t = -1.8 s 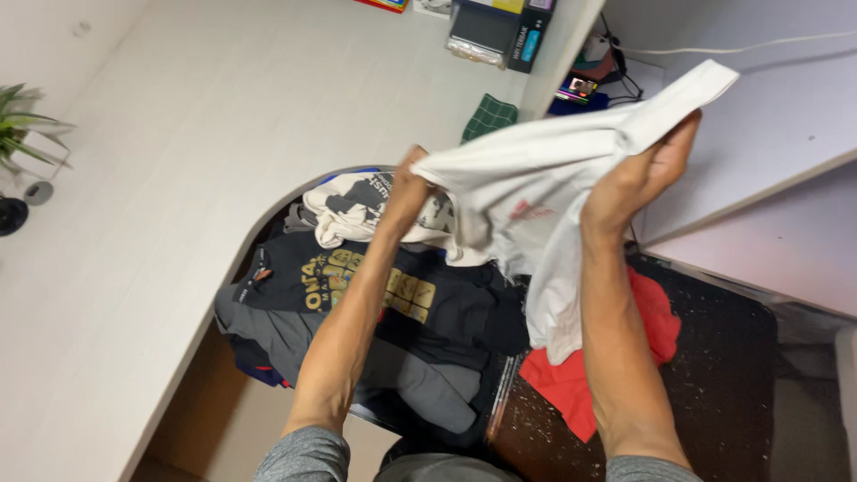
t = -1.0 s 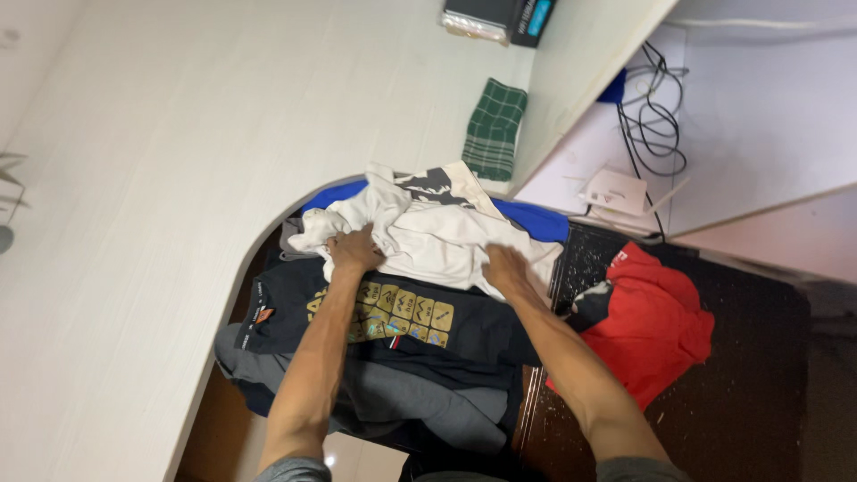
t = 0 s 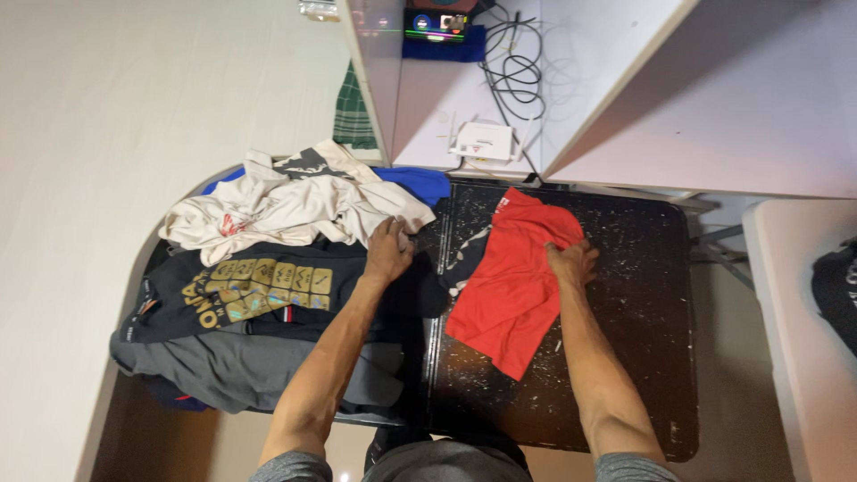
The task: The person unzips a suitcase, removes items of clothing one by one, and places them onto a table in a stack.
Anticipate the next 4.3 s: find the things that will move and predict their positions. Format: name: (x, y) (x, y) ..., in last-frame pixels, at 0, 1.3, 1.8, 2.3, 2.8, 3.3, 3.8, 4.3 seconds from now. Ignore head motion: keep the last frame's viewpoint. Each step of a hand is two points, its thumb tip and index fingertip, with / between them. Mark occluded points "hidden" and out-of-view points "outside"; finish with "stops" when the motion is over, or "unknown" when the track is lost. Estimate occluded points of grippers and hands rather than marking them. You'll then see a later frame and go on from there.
red T-shirt: (516, 281) (433, 278) (400, 289) (409, 282) (395, 243) (405, 295) (382, 244) (247, 212)
left hand: (410, 245)/(401, 220) (400, 255)/(403, 253) (344, 227)/(362, 233) (354, 228)/(385, 235) (219, 222)/(241, 199) (357, 293)/(343, 244) (339, 215)/(351, 189) (127, 153)/(133, 129)
right hand: (548, 243)/(582, 243) (448, 241)/(449, 244) (349, 258)/(354, 248) (363, 248)/(373, 255) (548, 175)/(538, 168) (440, 294)/(445, 291) (415, 164)/(420, 137) (342, 222)/(344, 186)

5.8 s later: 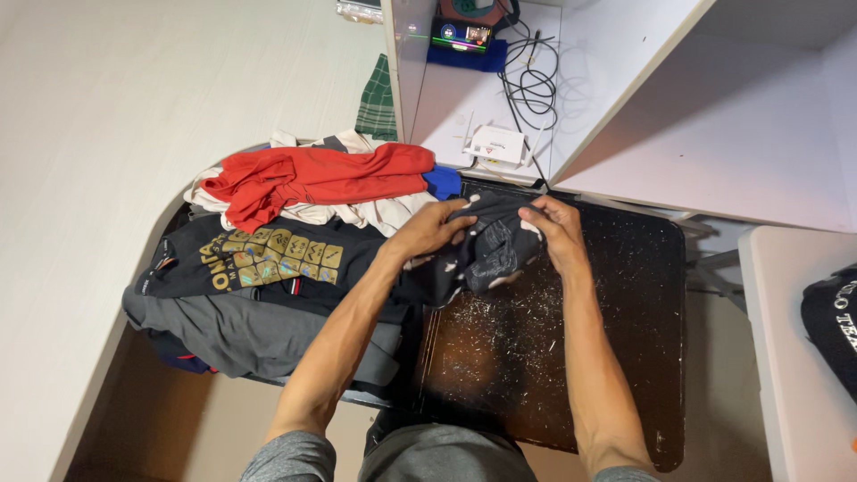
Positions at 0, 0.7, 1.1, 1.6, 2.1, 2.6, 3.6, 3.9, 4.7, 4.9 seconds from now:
black and white tie-dye T-shirt: (485, 244) (503, 273) (522, 251) (415, 204) (255, 132) (97, 82) (91, 92) (151, 86) (382, 129) (323, 129)
left hand: (474, 222)/(468, 226) (529, 217)/(531, 207) (443, 237)/(455, 219) (256, 119)/(278, 99) (40, 72)/(73, 36) outside (325, 185)/(258, 85) (320, 150)/(318, 136) (329, 97)/(345, 78) (360, 78)/(377, 68)
right hand: (521, 213)/(525, 211) (514, 231)/(519, 189) (578, 183)/(583, 180) (545, 220)/(543, 199) (505, 88)/(501, 76) (410, 61)/(412, 43) (318, 63)/(317, 12) (337, 53)/outside (569, 115)/(601, 84) (485, 206)/(517, 126)

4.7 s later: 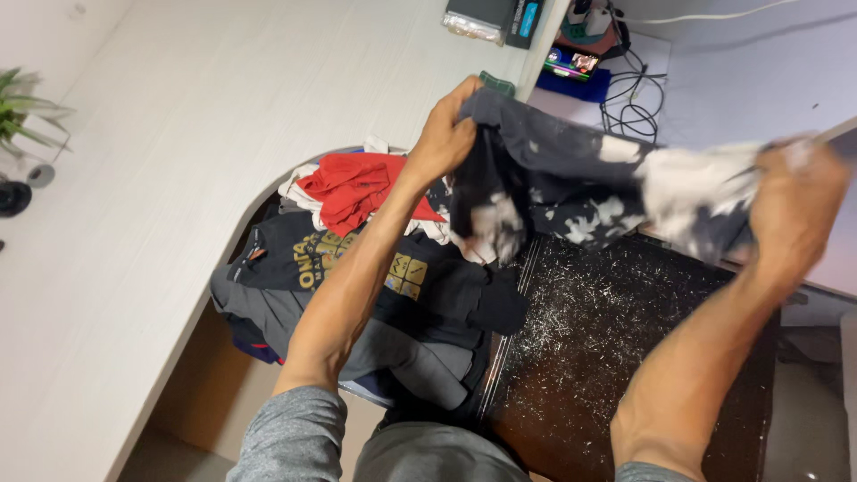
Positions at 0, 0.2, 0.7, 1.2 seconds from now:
black and white tie-dye T-shirt: (583, 181) (521, 173) (393, 149) (397, 202)
left hand: (475, 120)/(496, 104) (515, 108)/(531, 98) (305, 104)/(310, 71) (366, 215)/(359, 174)
right hand: (724, 175)/(764, 147) (595, 245)/(643, 170) (466, 184)/(485, 162) (447, 251)/(457, 215)

